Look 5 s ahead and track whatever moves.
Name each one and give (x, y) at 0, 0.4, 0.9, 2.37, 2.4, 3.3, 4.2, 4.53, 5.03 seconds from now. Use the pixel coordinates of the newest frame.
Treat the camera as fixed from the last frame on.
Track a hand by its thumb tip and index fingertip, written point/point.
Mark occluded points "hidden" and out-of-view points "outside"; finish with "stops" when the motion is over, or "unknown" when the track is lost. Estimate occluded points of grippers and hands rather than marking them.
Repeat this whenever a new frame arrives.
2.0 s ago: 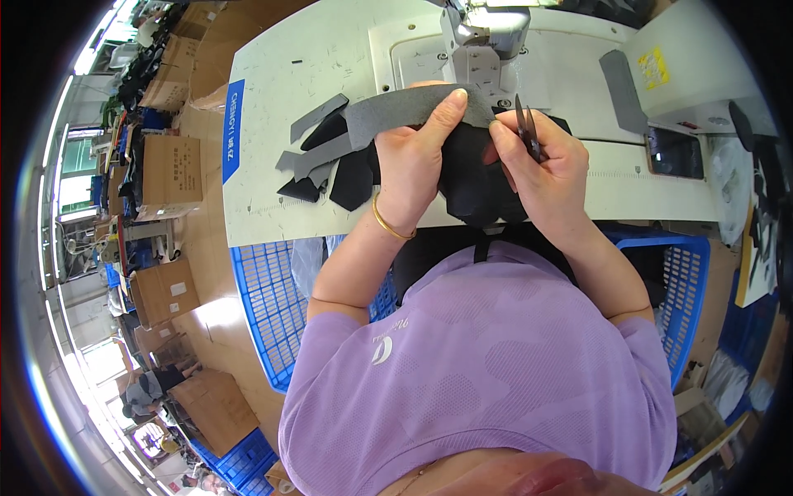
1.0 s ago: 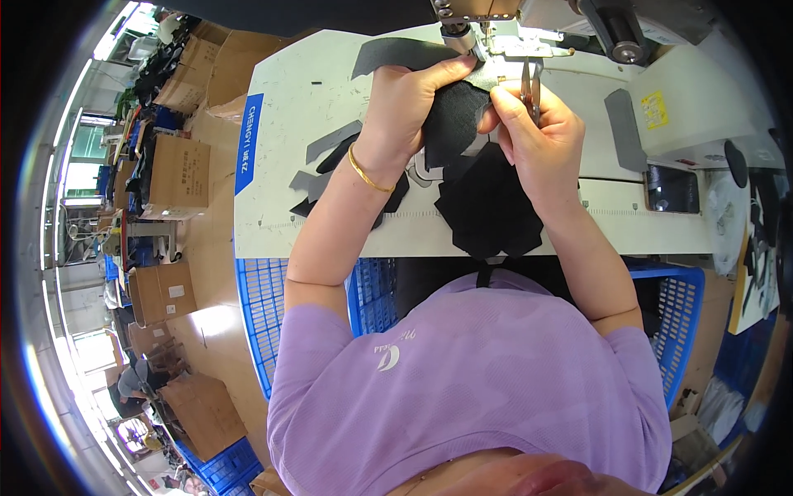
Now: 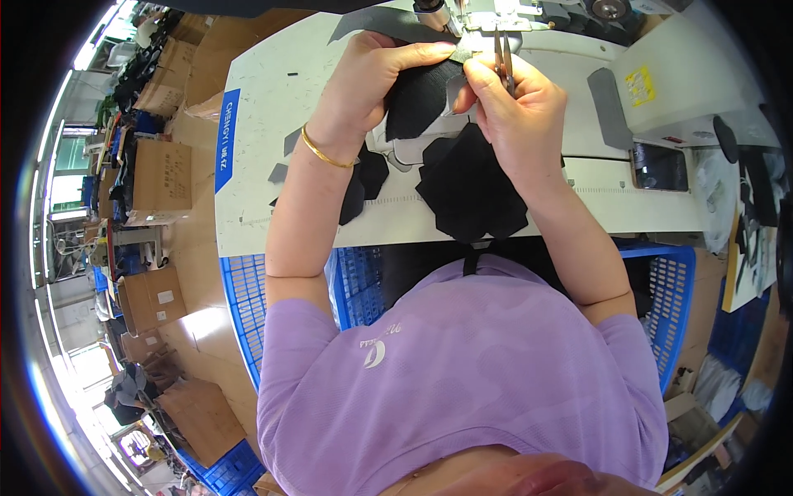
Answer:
thread snips: (504, 64) (501, 72) (487, 81) (484, 121) (477, 105) (505, 129) hidden hidden (573, 87)
gray fabric strip: (390, 22) (390, 15) (388, 7) (380, 17) (374, 17) (325, 141) (329, 155) stops
black fabric panel: (419, 99) (413, 83) (410, 68) (409, 77) (404, 79) (356, 180) (354, 187) stops
black fabric panel: hidden hidden hidden hidden hidden hidden (392, 153) (435, 169) (441, 171)
left hand: (439, 49)/(446, 46) (439, 37)/(444, 31) (431, 28)/(441, 12) (419, 25)/(425, 17) (411, 26)/(416, 23) (341, 148)/(342, 153) (381, 118)/(380, 111) (428, 132)/(428, 125) (444, 139)/(446, 132)
right hand: (471, 73)/(464, 92) (469, 75)/(457, 87) (460, 89)/(450, 101) (490, 105)/(467, 115) (487, 107)/(469, 113) (491, 135)/(500, 127) (583, 114)/(583, 103) (596, 113)/(600, 105) (572, 90)/(571, 78)

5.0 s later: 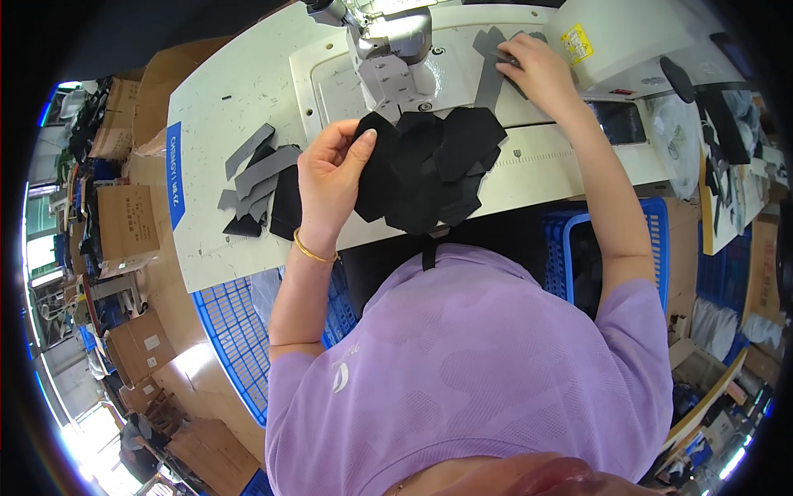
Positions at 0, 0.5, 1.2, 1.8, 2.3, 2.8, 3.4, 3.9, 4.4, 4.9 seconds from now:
thread snips: (508, 57) (534, 22) (367, 130) (438, 112) (445, 102) (437, 104) (452, 109) (439, 129) (436, 119) (426, 53)
gray fabric strip: hidden (503, 55) (283, 151) (362, 122) (339, 137) (337, 141) (327, 146) (325, 144) (319, 130) (299, 56)
black fabric panel: (375, 167) (391, 154) (394, 169) (397, 183) (399, 184) (398, 186) (400, 184) (393, 182) (386, 175) (355, 110)
left hand: (373, 134)/(375, 127) (380, 125)/(381, 122) (410, 128)/(405, 123) (384, 142)/(393, 129) (385, 121)/(387, 119) (382, 127)/(378, 119) (375, 124)/(374, 120) (360, 119)/(378, 127) (358, 104)/(377, 123) (359, 43)/(363, 53)
right hand: (507, 61)/(504, 49) (517, 40)/(512, 24) (313, 170)/(317, 147) (415, 135)/(427, 135) (412, 132)/(425, 136) (411, 136)/(425, 136) (406, 131)/(417, 127) (402, 143)/(408, 141) (404, 127)/(406, 136) (391, 62)/(387, 80)

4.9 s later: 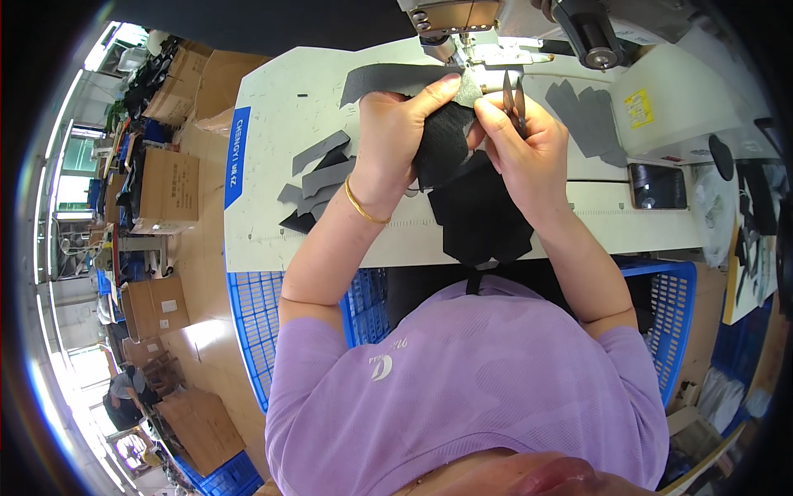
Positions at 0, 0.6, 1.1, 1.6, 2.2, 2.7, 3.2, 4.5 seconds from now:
thread snips: (514, 104) (510, 97) (505, 94) (507, 101) (486, 115) (492, 120) (476, 153) hidden
gray fabric strip: (399, 79) (398, 63) (414, 59) (399, 46) (398, 41) (396, 41) (356, 126) (336, 185)
black fabric panel: (442, 143) (437, 130) (427, 133) (423, 113) (420, 101) (420, 103) (405, 175) (358, 227)
left hand: (456, 81)/(456, 90) (452, 71)/(452, 78) (448, 82)/(452, 79) (440, 65)/(446, 59) (443, 52)/(453, 33) (428, 44)/(445, 36) (396, 119)/(391, 143) (486, 188)/(475, 172)
right hand: (483, 107)/(475, 122) (480, 97)/(473, 120) (470, 94)/(467, 114) (475, 105)/(461, 116) (459, 123)/(447, 135) (474, 127)/(454, 145) (460, 166)/(476, 151) (519, 171)/(512, 173)

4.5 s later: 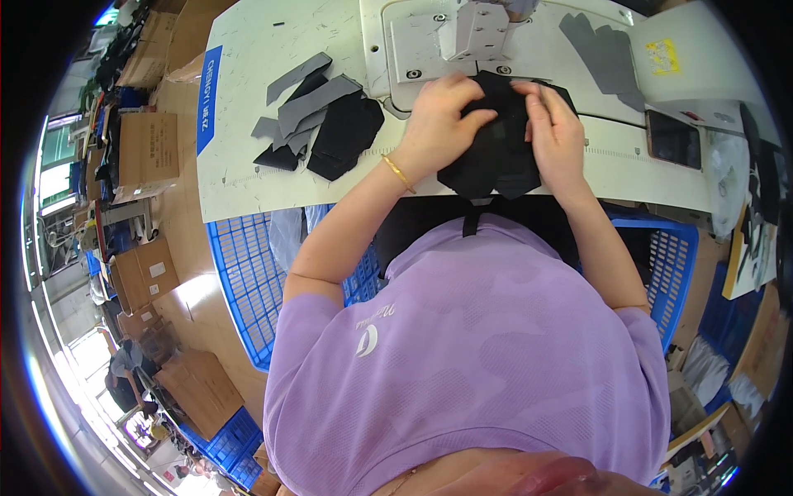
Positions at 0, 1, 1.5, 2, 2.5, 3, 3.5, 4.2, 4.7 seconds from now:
thread snips: hidden (598, 17) (521, 53) (519, 58) (531, 61) (536, 86) (538, 86) (539, 37) (538, 2)
gray fabric strip: hidden (594, 57) (414, 67) (393, 93) (396, 89) (392, 87) (400, 72) (390, 14) outside
black fabric panel: (496, 109) (434, 92) (468, 120) (470, 139) (473, 138) (471, 135) (469, 136) (455, 86) (445, 36)
left hand: (490, 114)/(477, 96) (425, 53)/(429, 54) (451, 75)/(457, 64) (449, 59)/(455, 65) (461, 63)/(463, 69) (454, 63)/(458, 61) (458, 57)/(461, 59) (454, 11)/(453, 26) outside
right hand: (530, 97)/(521, 99) (598, 32)/(597, 25) (482, 72)/(490, 74) (486, 79)/(496, 86) (491, 82)/(507, 94) (503, 87)/(496, 96) (497, 91)/(499, 99) (495, 40)/(492, 50) (497, 1)/(491, 20)

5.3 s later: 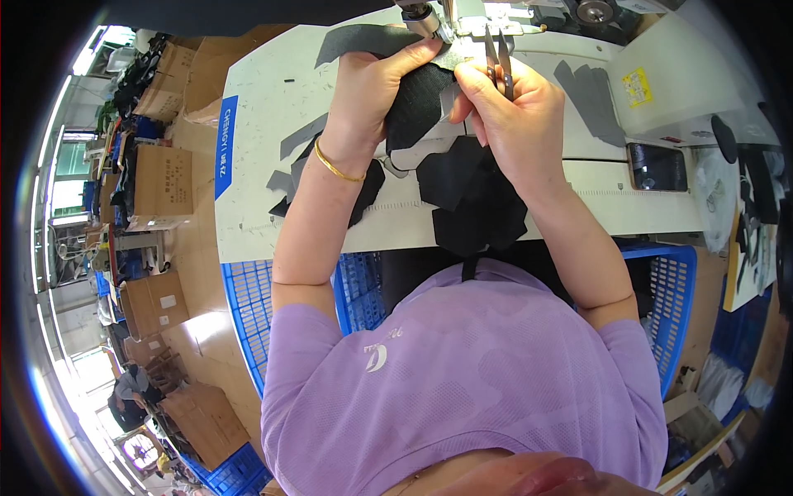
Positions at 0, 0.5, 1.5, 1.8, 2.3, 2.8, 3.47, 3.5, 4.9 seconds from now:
thread snips: (499, 63) (507, 66) (495, 74) (488, 77) (480, 94) (472, 109) (467, 151) (466, 152) (528, 142)
gray fabric strip: (375, 40) (389, 39) (378, 18) (380, 16) (382, 15) (378, 15) (354, 144) (356, 146) (321, 164)
black fabric panel: (416, 107) (413, 114) (401, 79) (400, 76) (400, 73) (400, 73) (407, 194) (408, 195) (350, 184)
left hand: (433, 45)/(434, 43) (439, 62)/(446, 57) (430, 38)/(433, 29) (426, 32)/(431, 23) (423, 33)/(431, 11) (423, 33)/(433, 17) (401, 136)/(399, 132) (404, 141)/(402, 138) (444, 161)/(424, 146)
right hand: (459, 72)/(456, 85) (477, 70)/(467, 93) (466, 81)/(450, 95) (461, 88)/(447, 96) unknown

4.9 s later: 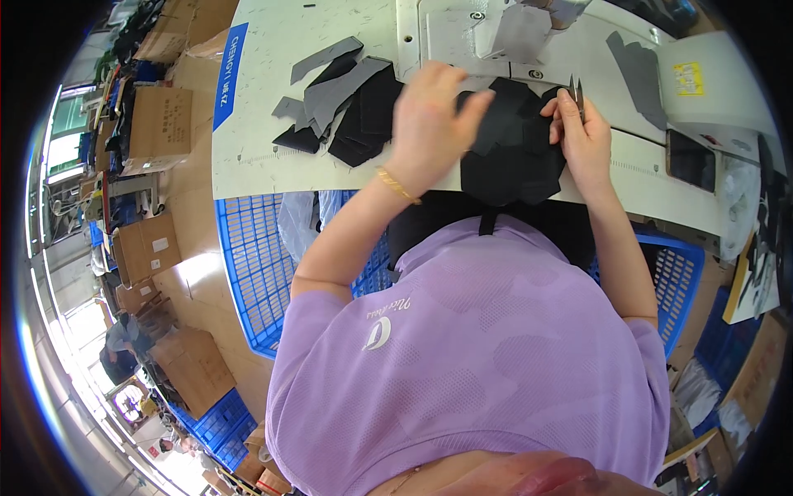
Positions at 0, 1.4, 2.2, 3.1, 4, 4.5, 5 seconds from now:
thread snips: (576, 99) (568, 84) (611, 37) (562, 87) (567, 96) stops
gray fabric strip: hidden hidden (614, 75) (452, 81) (435, 80) (444, 73) (447, 67)
black fabric panel: (506, 124) (476, 101) (511, 122) (506, 137) stops
left hand: (485, 100)/(465, 80) (466, 80)/(496, 97) (504, 97)/(501, 103) (494, 85)/(503, 66) (493, 58)/(499, 65) (495, 64)/(500, 68) (502, 65)/(500, 61)
right hand: (561, 92)/(553, 116) (530, 90)/(528, 87) (614, 38)/(613, 25) (524, 91)/(523, 105) (522, 96)/(528, 101) (523, 101)/(522, 107) (529, 99)/(525, 104)

